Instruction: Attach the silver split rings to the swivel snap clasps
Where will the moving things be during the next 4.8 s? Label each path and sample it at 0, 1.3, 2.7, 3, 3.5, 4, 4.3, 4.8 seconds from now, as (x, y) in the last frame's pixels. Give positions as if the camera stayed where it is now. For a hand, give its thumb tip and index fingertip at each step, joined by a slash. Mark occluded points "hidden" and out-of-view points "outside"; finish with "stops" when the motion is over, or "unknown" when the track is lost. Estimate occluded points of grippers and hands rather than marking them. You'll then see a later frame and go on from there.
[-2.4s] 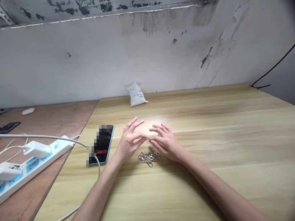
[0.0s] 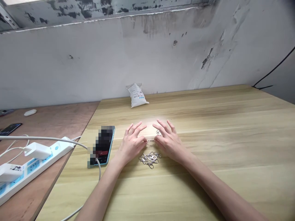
smartphone in teal case: (103, 146) (103, 146) (103, 146) (103, 146) (104, 144) (93, 148) (90, 149) (88, 150)
silver swivel snap clasp: (152, 141) (152, 141) (152, 141) (154, 140) (160, 133) (159, 134) (159, 134) hidden
silver split ring: (148, 141) (148, 141) (149, 141) (151, 140) (157, 135) (156, 136) (156, 136) hidden
left hand: (145, 140)/(145, 143) (146, 139)/(146, 142) (146, 140)/(147, 143) (146, 140)/(147, 141) (118, 139)/(101, 126) (102, 142)/(86, 129) (101, 141)/(89, 128) (134, 136)/(134, 138)
right hand: (157, 139)/(157, 142) (156, 140)/(158, 142) (156, 141)/(158, 144) (158, 139)/(159, 141) (162, 133)/(162, 134) (162, 135)/(162, 135) (162, 135)/(161, 136) (155, 155)/(156, 154)

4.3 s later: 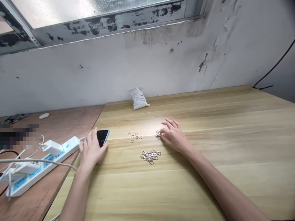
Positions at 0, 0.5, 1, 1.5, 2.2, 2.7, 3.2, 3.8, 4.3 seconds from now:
silver swivel snap clasp: hidden (155, 155) (155, 150) (157, 147) (151, 141) stops
silver split ring: hidden hidden (140, 134) (142, 132) (150, 141) (150, 141) (150, 140) (150, 141) (151, 142)
left hand: (106, 139)/(96, 128) (136, 136)/(136, 138) (139, 134)/(139, 134) (140, 132)/(141, 135) (148, 141)/(148, 143) (150, 141)/(150, 143) (148, 138)/(149, 141) (149, 139)/(147, 143) (151, 141)/(148, 144)
right hand: (162, 134)/(161, 135) (155, 152)/(156, 151) (157, 147)/(157, 149) (161, 146)/(162, 149) (153, 144)/(152, 147) (153, 146)/(152, 148) (153, 142)/(154, 143) stops

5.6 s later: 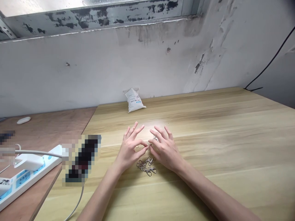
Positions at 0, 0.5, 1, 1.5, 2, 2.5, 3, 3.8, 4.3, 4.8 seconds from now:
silver swivel snap clasp: (150, 145) (149, 146) (150, 145) (149, 145) (148, 145) (148, 146) (149, 147) (148, 147) (148, 144) (157, 139)
silver split ring: (148, 145) (148, 145) (148, 145) (147, 144) (147, 145) (147, 146) (147, 147) (144, 147) (144, 144) (155, 141)
left hand: (146, 146)/(146, 148) (147, 145)/(147, 147) (147, 146)/(147, 147) (145, 144)/(145, 146) (146, 144)/(144, 146) (146, 149)/(146, 149) (146, 149)/(145, 150) (142, 147)/(143, 148) (142, 143)/(142, 146) (135, 144)/(135, 144)
right hand: (151, 145)/(150, 144) (149, 145)/(148, 146) (150, 145)/(150, 147) (152, 146)/(150, 147) (152, 146)/(150, 147) (153, 146)/(151, 148) (153, 147)/(152, 149) (153, 146)/(153, 149) (153, 144)/(153, 148) (161, 137)/(160, 138)

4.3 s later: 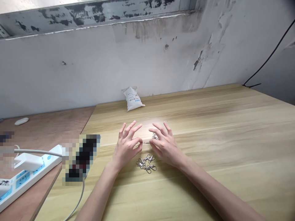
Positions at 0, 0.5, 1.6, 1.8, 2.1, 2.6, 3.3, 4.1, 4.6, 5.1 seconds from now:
silver swivel snap clasp: (147, 142) (156, 137) hidden hidden hidden hidden hidden hidden hidden hidden
silver split ring: (143, 142) (154, 139) hidden hidden hidden hidden hidden hidden hidden hidden
silver swivel snap clasp: hidden (152, 158) (149, 153) (149, 151) (149, 151) (147, 149) (149, 144) stops
silver split ring: (136, 145) (136, 145) (146, 142) stops
left hand: (141, 141)/(141, 144) (134, 143)/(134, 142) (144, 143)/(146, 147) (143, 143)/(144, 147) (144, 143)/(145, 146) (143, 142)/(145, 143) (144, 143)/(143, 145) (144, 143)/(144, 146) (146, 145)/(147, 146) (144, 142)/(144, 144)
right hand: (152, 142)/(152, 145) (160, 134)/(159, 136) (152, 149)/(153, 152) (152, 148)/(153, 152) (152, 149)/(152, 152) (150, 150)/(151, 154) (152, 144)/(152, 147) (152, 143)/(153, 144) (148, 145)/(149, 146) (151, 143)/(148, 144)

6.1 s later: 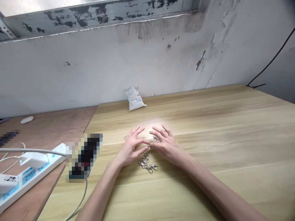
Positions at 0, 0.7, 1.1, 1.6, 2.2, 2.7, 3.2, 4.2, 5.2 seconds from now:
silver swivel snap clasp: (150, 145) (150, 146) (149, 144) (150, 144) (149, 143) (148, 143) (157, 136) hidden hidden
silver split ring: (149, 145) (147, 146) (145, 143) (147, 144) (145, 143) (146, 142) (155, 137) hidden hidden
silver swivel snap clasp: hidden (147, 157) (147, 157) (147, 157) (147, 157) (147, 157) (147, 157) (149, 156) (152, 154)
left hand: (147, 148)/(150, 144) (146, 147)/(144, 148) (143, 141)/(143, 144) (145, 143)/(145, 145) (144, 141)/(143, 144) (144, 141)/(145, 144) (131, 135)/(132, 132) (136, 135)/(138, 135) (137, 136)/(140, 132)
right hand: (153, 145)/(150, 146) (154, 145)/(155, 149) (152, 144)/(153, 148) (153, 143)/(154, 146) (154, 142)/(154, 145) (152, 144)/(151, 147) (161, 134)/(160, 135) (152, 152)/(152, 156) (157, 152)/(158, 155)

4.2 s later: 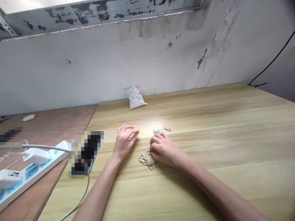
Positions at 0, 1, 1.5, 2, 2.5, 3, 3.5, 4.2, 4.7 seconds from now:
silver swivel snap clasp: (149, 153) (152, 151) (154, 155) (152, 153) (150, 150) (149, 150) (149, 146) (149, 141) (150, 139)
silver split ring: hidden hidden hidden hidden (138, 133) (140, 135) (140, 136) (147, 141) (149, 140)
left hand: (137, 133)/(139, 133) (138, 133)/(140, 130) (137, 135)/(142, 134) (139, 134)/(141, 135) (137, 134)/(139, 134) (139, 135)/(139, 136) (140, 136)/(140, 136) (145, 139)/(145, 142) (147, 141)/(147, 142)
right hand: (152, 149)/(153, 154) (157, 149)/(158, 152) (160, 159)/(160, 159) (157, 155)/(158, 158) (153, 148)/(152, 150) (152, 148)/(152, 150) (151, 145)/(151, 147) (152, 139)/(152, 141) (155, 138)/(153, 135)

